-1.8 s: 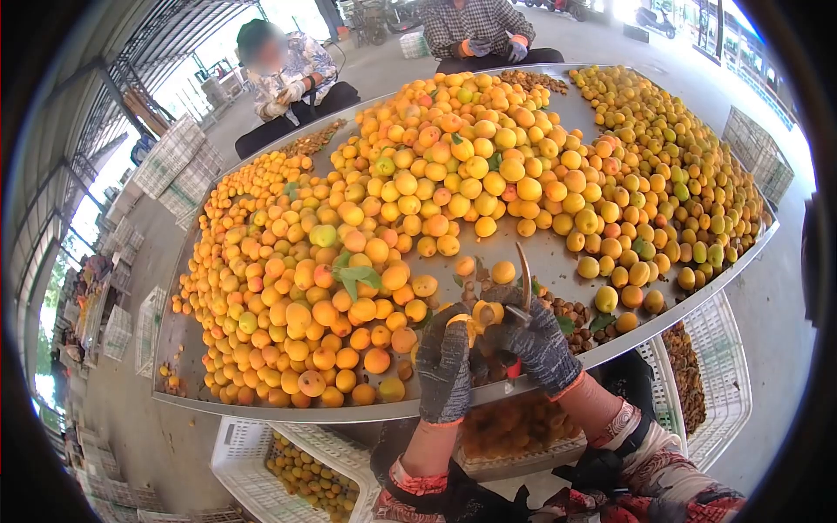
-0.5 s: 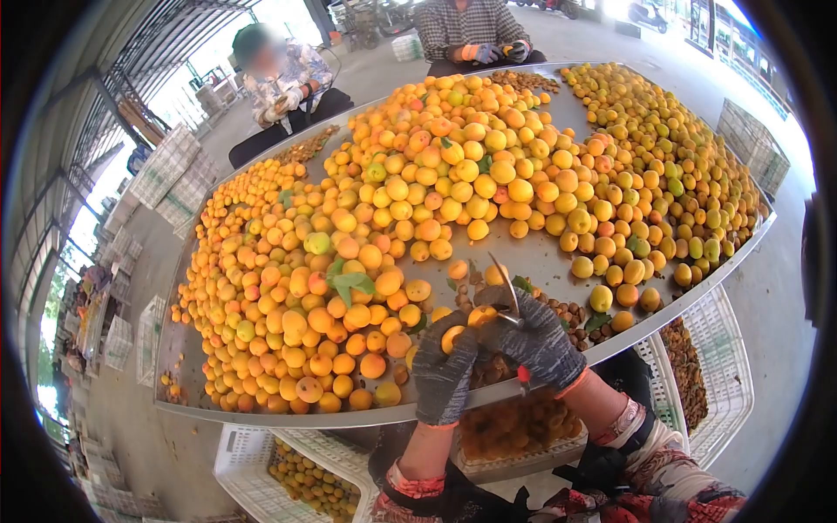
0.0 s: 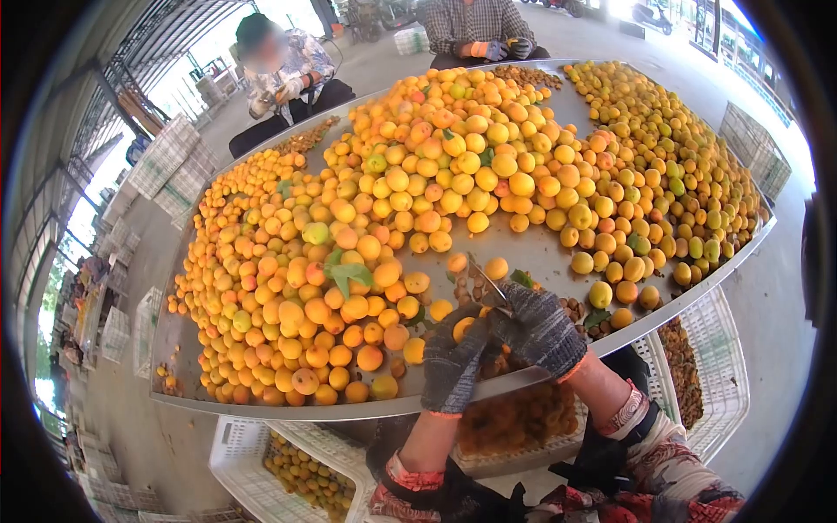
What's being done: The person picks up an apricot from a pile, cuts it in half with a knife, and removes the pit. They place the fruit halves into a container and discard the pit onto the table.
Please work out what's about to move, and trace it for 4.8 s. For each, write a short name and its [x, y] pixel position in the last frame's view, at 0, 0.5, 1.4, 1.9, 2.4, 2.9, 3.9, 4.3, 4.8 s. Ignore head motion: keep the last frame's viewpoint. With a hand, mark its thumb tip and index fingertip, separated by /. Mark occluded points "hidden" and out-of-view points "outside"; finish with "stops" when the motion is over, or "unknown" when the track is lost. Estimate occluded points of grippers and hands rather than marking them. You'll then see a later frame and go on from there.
curved knife with red handle: [498, 295] [508, 298] [532, 312] [510, 321] [528, 295] [492, 318] [479, 330] [483, 329] [495, 333]
yellow apricot: [415, 350] [415, 350] [415, 350] [426, 339] [446, 321] [447, 320] [460, 328] [462, 331] [470, 335]
left hand: [482, 326]/[476, 309] [461, 322]/[461, 315] [521, 402]/[520, 361] [440, 352]/[417, 325] [444, 332]/[437, 300] [448, 338]/[437, 302] [467, 348]/[450, 309] [469, 348]/[453, 313] [476, 351]/[467, 320]
right hand: [496, 322]/[488, 297] [484, 315]/[486, 298] [519, 314]/[516, 290] [525, 346]/[518, 316] [535, 323]/[529, 295] [509, 356]/[507, 317] [499, 372]/[496, 340] [501, 370]/[491, 346] [522, 369]/[506, 351]

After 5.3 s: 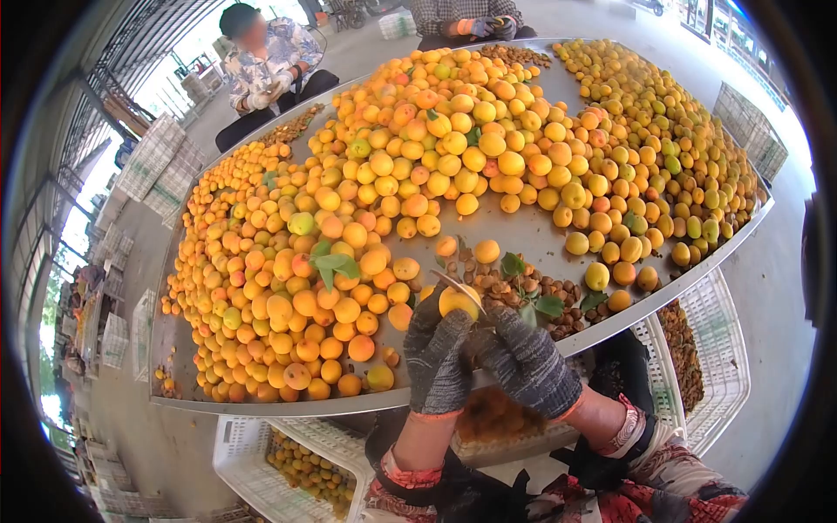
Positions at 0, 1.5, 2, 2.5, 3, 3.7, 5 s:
curved knife with red handle: [475, 302] [463, 306] [457, 316] [494, 293] [542, 287] [520, 302] [553, 270]
yellow apricot: [459, 303] [449, 297] [436, 302] [474, 315] [503, 330] [481, 310] [486, 327]
left hand: [453, 320]/[443, 295] [469, 319]/[450, 295] [423, 300]/[434, 298] [469, 345]/[464, 313] [487, 347]/[493, 326] [480, 322]/[468, 293] [464, 319]/[469, 303]
right hand: [487, 360]/[475, 330] [480, 350]/[476, 307] [484, 352]/[473, 331] [486, 341]/[482, 299] [532, 308]/[523, 284] [507, 318]/[501, 302] [510, 284]/[511, 247]

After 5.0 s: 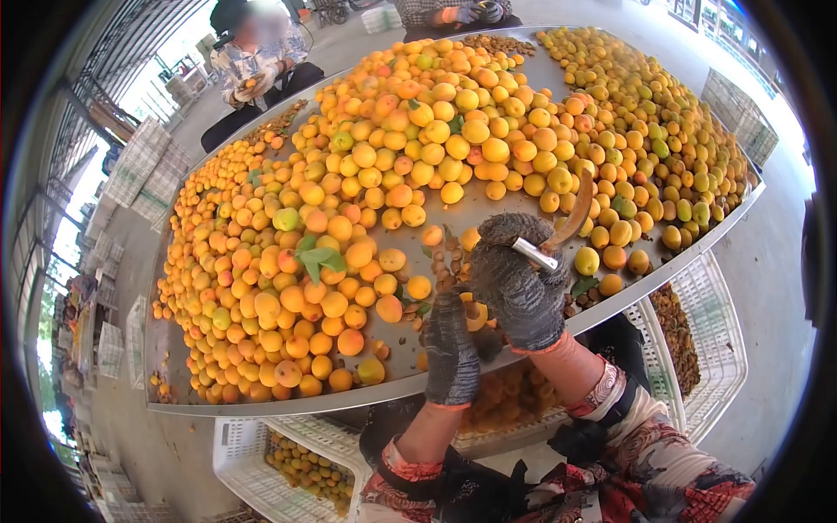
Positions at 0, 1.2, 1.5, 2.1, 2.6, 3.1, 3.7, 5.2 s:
curved knife with red handle: [539, 254] [527, 209] [524, 229] [513, 252] [456, 294] [456, 297] [463, 307] [437, 305]
yellow apricot: [473, 315] [441, 298] [513, 364] hidden hidden hidden hidden hidden
pinkish-orange apricot: [388, 309] [388, 309] [388, 309] [395, 303] [411, 292] stops
left hand: [452, 308]/[457, 291] [408, 292]/[420, 283] [521, 366]/[528, 341] [409, 304]/[382, 286] [404, 299]/[408, 279] [413, 313]/[389, 268] [419, 317]/[402, 273] [402, 300]/[420, 283]
right hand: [495, 269]/[495, 232] [508, 209]/[499, 199] [503, 235]/[495, 225] [495, 260]/[487, 248] [473, 336]/[469, 294] [469, 344]/[464, 306] [475, 348]/[470, 311] [447, 345]/[444, 298]

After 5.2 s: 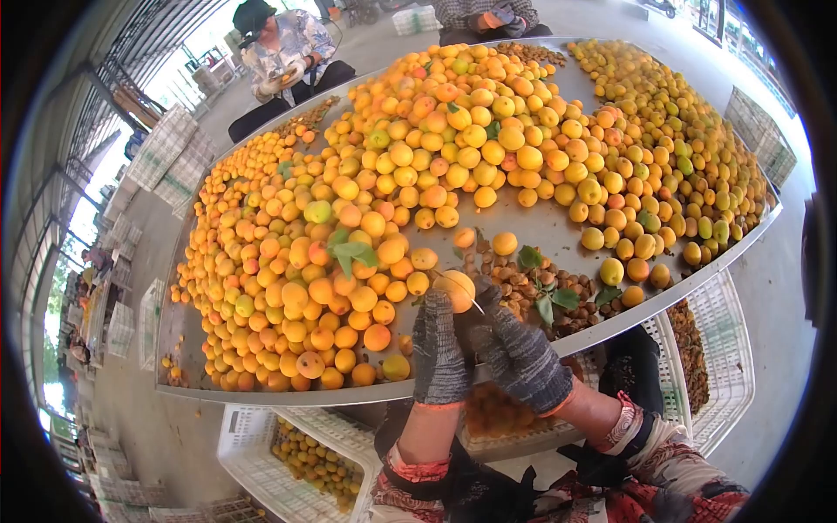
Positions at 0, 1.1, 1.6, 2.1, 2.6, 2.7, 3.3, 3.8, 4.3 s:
pinkish-orange apricot: [454, 292] [461, 294] [463, 300] [470, 298] [472, 294] [472, 293] [470, 290] [468, 286] [460, 290]
left hand: [442, 295]/[459, 281] [456, 296]/[463, 292] [445, 298]/[461, 294] [461, 296]/[462, 287] [441, 292]/[474, 290] [442, 292]/[473, 291] [456, 294]/[470, 289] [461, 295]/[463, 283] [458, 298]/[458, 281]
right hand: [480, 343]/[481, 296] [493, 347]/[488, 301] [499, 352]/[490, 319] [500, 334]/[489, 309] [500, 333]/[491, 311] [502, 331]/[492, 306] [492, 335]/[482, 300] [501, 329]/[485, 297] [503, 334]/[484, 311]

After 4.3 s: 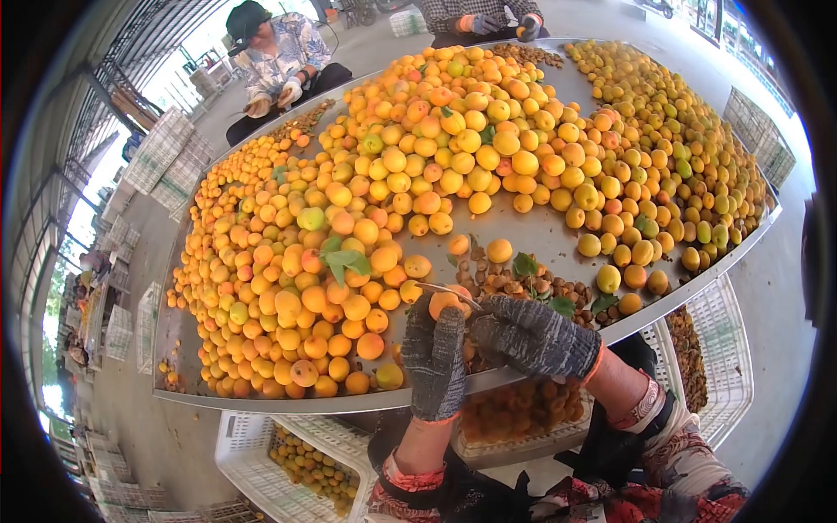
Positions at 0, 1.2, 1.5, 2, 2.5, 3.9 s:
curved knife with red handle: [468, 302] [467, 305] [469, 297] [467, 305] [460, 310] [528, 331]
pinkish-orange apricot: [450, 303] [458, 300] [456, 298] [447, 301] [463, 313] [500, 335]
left hand: [449, 311]/[449, 293] [435, 301]/[455, 293] [457, 305]/[454, 286] [436, 308]/[442, 291] [466, 322]/[459, 306] [511, 352]/[510, 322]
right hand: [495, 346]/[476, 324] [482, 347]/[472, 319] [496, 340]/[478, 315] [483, 349]/[472, 313] [500, 364]/[477, 336] [522, 353]/[506, 323]

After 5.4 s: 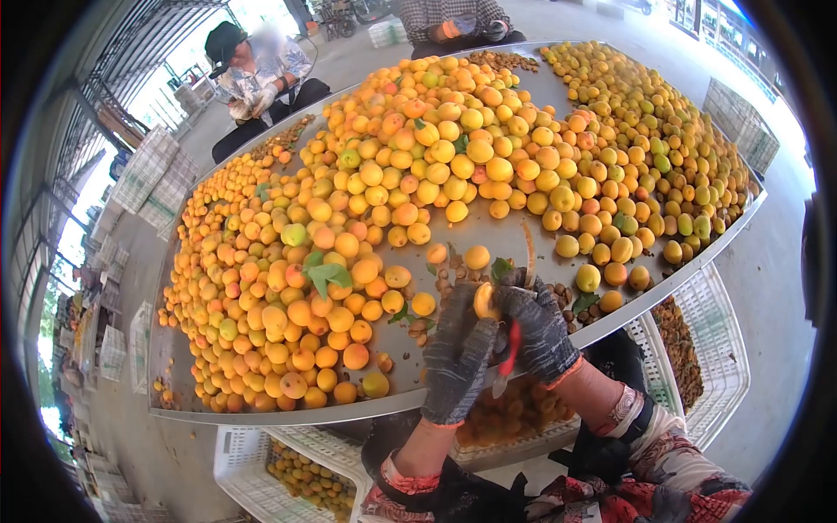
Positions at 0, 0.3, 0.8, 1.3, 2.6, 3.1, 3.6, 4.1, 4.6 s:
curved knife with red handle: [522, 298] [503, 313] [540, 268] [538, 257] [517, 251] [508, 254] [523, 245] [468, 319] [501, 286]
pinkish-orange apricot: [485, 302] [459, 310] [445, 325] [467, 326] [470, 334] [472, 338] [461, 325] [447, 321] hidden
left hand: [482, 321]/[470, 292] [452, 316]/[453, 294] [436, 305]/[459, 296] [440, 305]/[465, 303] [475, 316]/[470, 313] [459, 311]/[465, 315] [456, 308]/[459, 306] [425, 305]/[448, 307] [472, 352]/[457, 330]
right hand: [503, 295]/[499, 285] [480, 323]/[478, 310] [524, 262]/[515, 243] [498, 254]/[496, 231] [484, 265]/[480, 252] [489, 284]/[471, 263] [499, 260]/[490, 238] [466, 345]/[457, 320] [485, 314]/[484, 292]

